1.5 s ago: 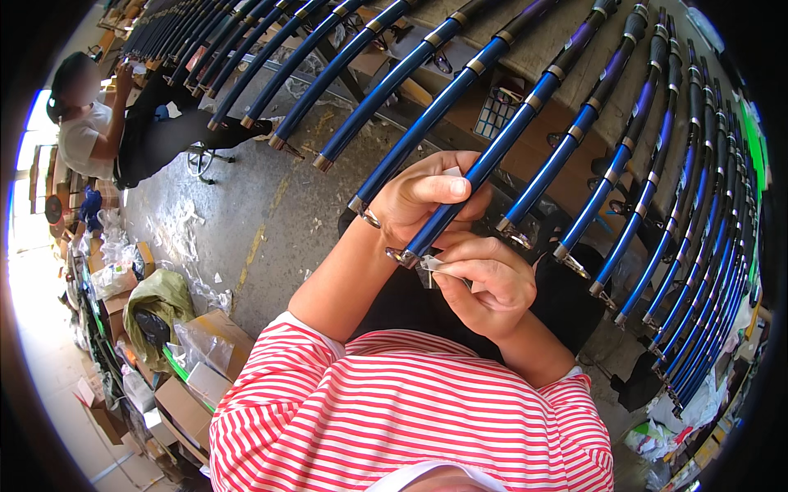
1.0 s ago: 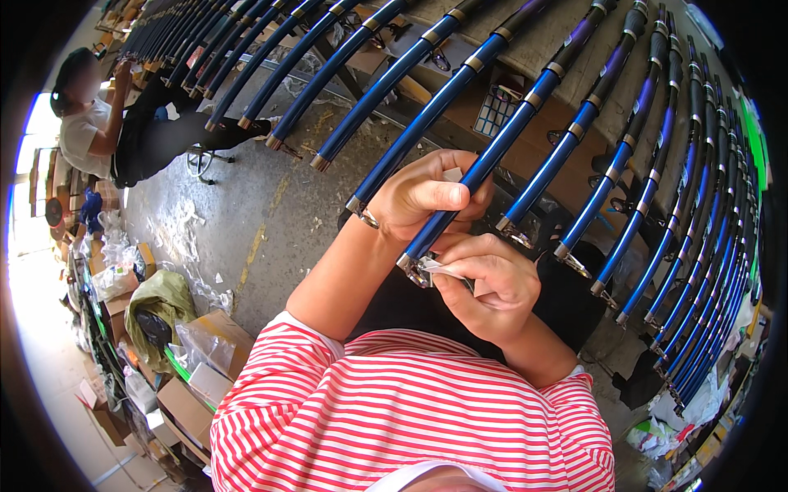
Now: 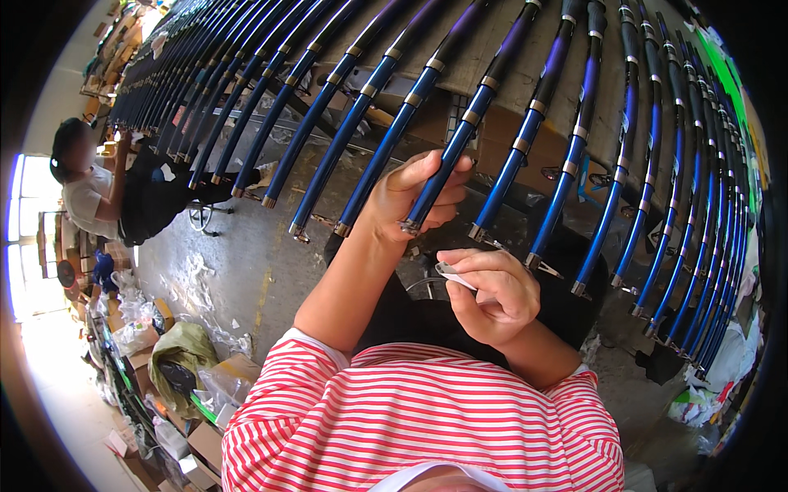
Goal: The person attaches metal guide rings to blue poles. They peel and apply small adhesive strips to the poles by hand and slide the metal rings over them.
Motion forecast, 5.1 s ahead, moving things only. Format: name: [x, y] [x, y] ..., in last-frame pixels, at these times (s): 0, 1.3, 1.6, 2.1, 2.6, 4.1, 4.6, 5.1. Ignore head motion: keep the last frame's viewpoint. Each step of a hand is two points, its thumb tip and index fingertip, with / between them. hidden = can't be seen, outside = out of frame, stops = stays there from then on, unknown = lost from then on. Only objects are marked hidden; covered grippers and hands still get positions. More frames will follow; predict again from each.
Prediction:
small white strip: [453, 276] [414, 270] [414, 273] [412, 278] [414, 279] [475, 283] [458, 289] [455, 293]
small stack of white strips: hidden [416, 194] [415, 194] [416, 197] [421, 199] hidden [456, 205] [458, 207]
left hand: [424, 151]/[464, 165] [408, 197]/[456, 196] [412, 199]/[450, 201] [415, 209]/[450, 198] [428, 226]/[441, 208] [455, 200]/[501, 197] [453, 213]/[488, 213] [465, 217]/[483, 217]
right hand: [448, 278]/[459, 274] [423, 279]/[430, 275] [422, 281]/[429, 278] [422, 285]/[427, 279] [424, 287]/[430, 279] [476, 291]/[488, 286] [465, 296]/[473, 291] [463, 299]/[470, 297]

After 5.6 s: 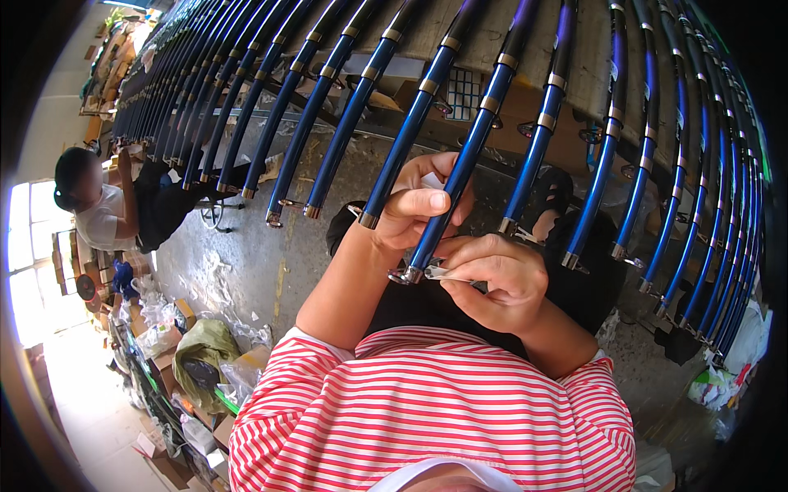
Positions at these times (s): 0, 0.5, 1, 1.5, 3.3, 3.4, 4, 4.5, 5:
small white strip: [436, 272] [436, 280] [438, 284] [425, 284] hidden hidden hidden hidden hidden
small white strip: hidden hidden hidden hidden hidden hidden [445, 283] [442, 296] [432, 318]
small stack of white strips: [432, 181] [433, 190] [442, 195] hidden [431, 301] [429, 302] [435, 295] [405, 298] hidden
left hand: [441, 200]/[451, 185] [429, 219]/[468, 198] [447, 235]/[473, 208] [436, 212]/[453, 222] [418, 248]/[477, 263] [414, 247]/[473, 259] [432, 250]/[457, 277] [420, 271]/[427, 287] [424, 308]/[428, 302]
right hand: [444, 279]/[450, 276] [446, 286]/[451, 280] [450, 288]/[454, 284] [438, 291]/[443, 284] [437, 301]/[427, 286] [438, 300]/[431, 292] [456, 280]/[456, 274] [454, 303]/[457, 301] [438, 331]/[435, 328]

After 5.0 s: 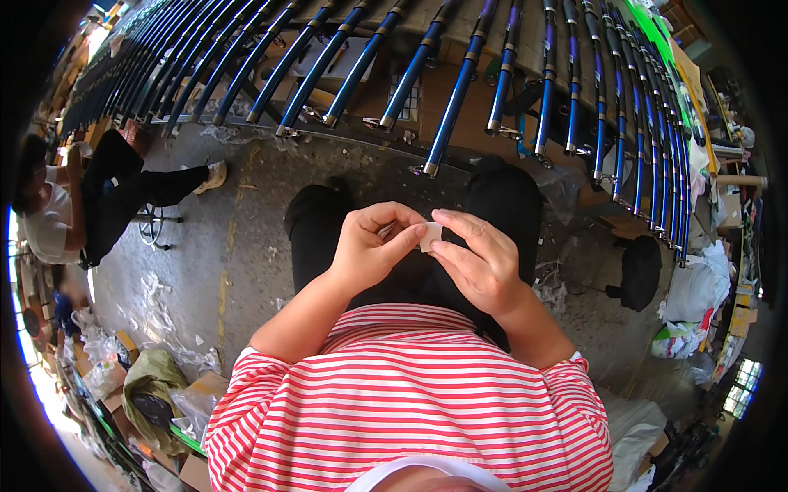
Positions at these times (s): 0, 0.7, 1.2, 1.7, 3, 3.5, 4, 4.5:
small white strip: [431, 236] [410, 217] [461, 183] [445, 178] [434, 192] [439, 194] [430, 197] [430, 199]
left hand: [421, 229]/[422, 226] [406, 219]/[409, 213] [423, 143]/[434, 152] [431, 100]/[464, 97] [445, 109]/[453, 119] [423, 110]/[463, 117] [421, 119]/[461, 115] [423, 116]/[455, 116]
right hand: [438, 248]/[439, 238] [418, 220]/[420, 213] [459, 194]/[467, 187] [446, 188]/[455, 183] [438, 200]/[446, 194] [444, 203]/[450, 197] [435, 207]/[442, 201] [436, 208]/[442, 201]

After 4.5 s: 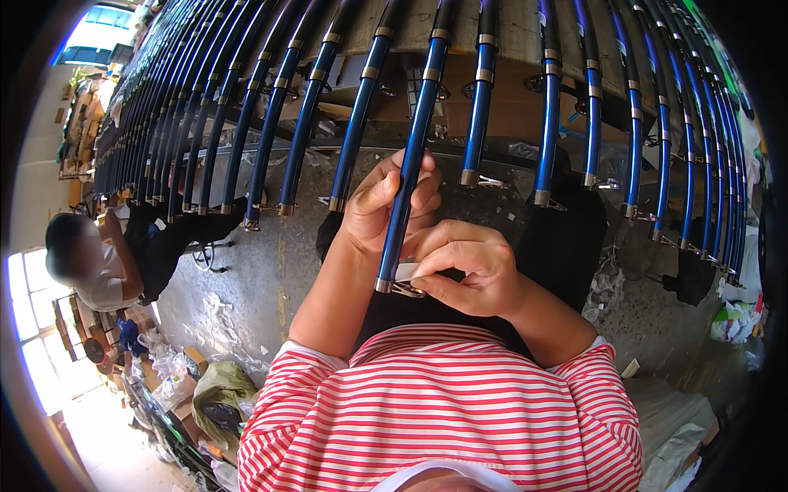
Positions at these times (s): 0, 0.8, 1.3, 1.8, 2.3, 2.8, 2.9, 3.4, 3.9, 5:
blue telescopic fishing pole: [432, 74] [419, 78] [416, 73] [422, 75] stops
small white strip: [408, 272] [405, 272] [407, 264] [469, 245] [494, 244] [473, 248] [472, 247] [470, 253] [470, 258] [465, 263]
small stack of white strips: hidden hidden hidden [457, 146] [442, 188] [439, 201] [438, 200] [441, 189] [444, 177] hidden
left hand: [381, 178]/[431, 157] [374, 188]/[414, 186] [372, 170]/[422, 183] [455, 108]/[493, 123] [438, 158]/[486, 145] [433, 174]/[480, 159] [434, 173]/[481, 159] [440, 178]/[481, 168] [446, 186]/[481, 183] [471, 194]/[460, 197]
right hand: [416, 280]/[422, 273] [413, 282]/[418, 275] [413, 275]/[421, 268] [468, 254]/[474, 249] [489, 252]/[499, 247] [476, 258]/[483, 250] [476, 257]/[481, 251] [475, 262]/[480, 254] [477, 267]/[481, 259] [473, 271]/[477, 259]

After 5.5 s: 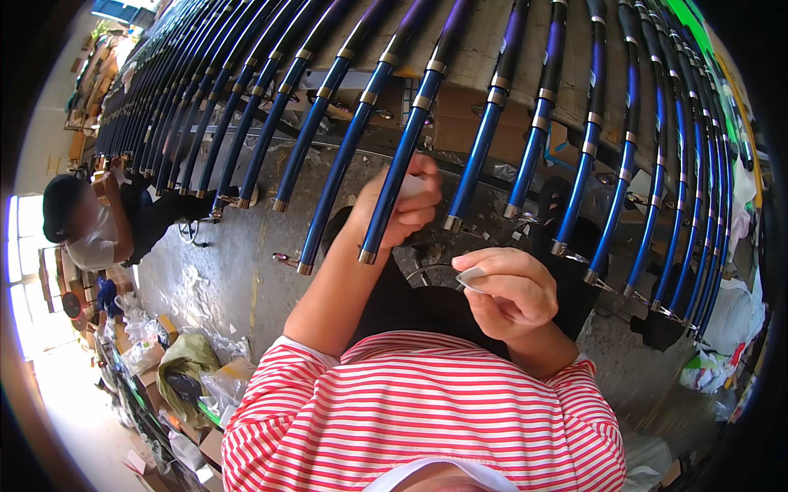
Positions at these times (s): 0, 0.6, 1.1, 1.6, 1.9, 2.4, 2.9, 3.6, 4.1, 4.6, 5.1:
blue telescopic fishing pole: [497, 97] [498, 98] [500, 100] [500, 99] [500, 99] [503, 100] [481, 93] stops
small white strip: [469, 278] [460, 273] [442, 279] [440, 285] [439, 286] [440, 288] [488, 282] [494, 275] [484, 277] [480, 283] [481, 283]
small stack of white strips: [412, 187] [424, 223] [428, 205] [429, 205] [430, 205] [435, 206] [447, 184] hidden hidden hidden [483, 205]
left hand: [393, 144]/[430, 166] [425, 197]/[472, 196] [423, 209]/[465, 205] [426, 211]/[458, 211] [432, 218]/[450, 212] [443, 224]/[443, 215] [426, 139]/[465, 164] [468, 206]/[513, 203] [466, 214]/[514, 206] [463, 213]/[512, 210] [476, 216]/[492, 226]
right hand: [456, 281]/[471, 279] [464, 281]/[472, 278] [447, 288]/[454, 283] [449, 291]/[453, 286] [447, 293]/[450, 286] [445, 293]/[453, 287] [482, 281]/[499, 281] [495, 280]/[507, 279] [487, 281]/[498, 280] [481, 286]/[492, 283] [483, 289]/[492, 284]

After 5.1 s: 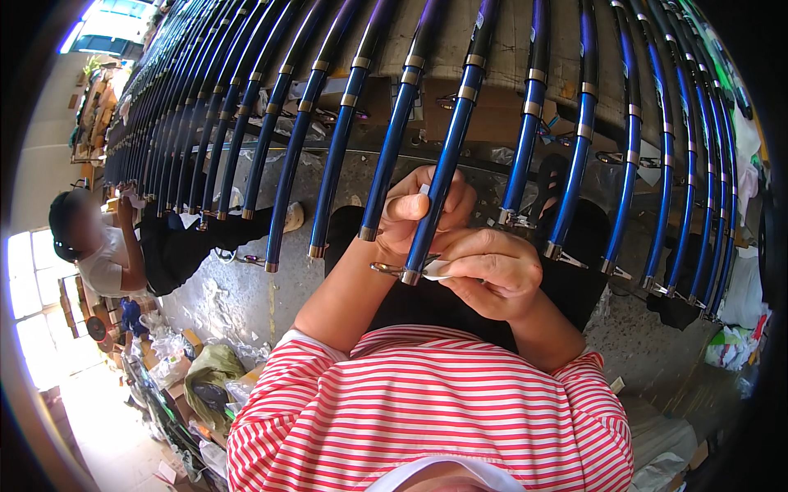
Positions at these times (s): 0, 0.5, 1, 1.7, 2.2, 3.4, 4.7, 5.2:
small white strip: [435, 269] [433, 270] [427, 270] [453, 251] [455, 241] [425, 275] [426, 284] [424, 286]
left hand: [411, 201]/[442, 209] [413, 207]/[442, 203] [395, 192]/[446, 212] [432, 202]/[439, 207] [448, 242]/[452, 234] [401, 194]/[449, 181] [409, 206]/[435, 202] [399, 215]/[436, 215]
right hand: [440, 276]/[445, 269] [437, 278]/[445, 269] [435, 277]/[440, 270] [451, 255]/[462, 249] [455, 246]/[467, 244] [431, 283]/[439, 279] [432, 288]/[440, 284] [430, 292]/[438, 286]

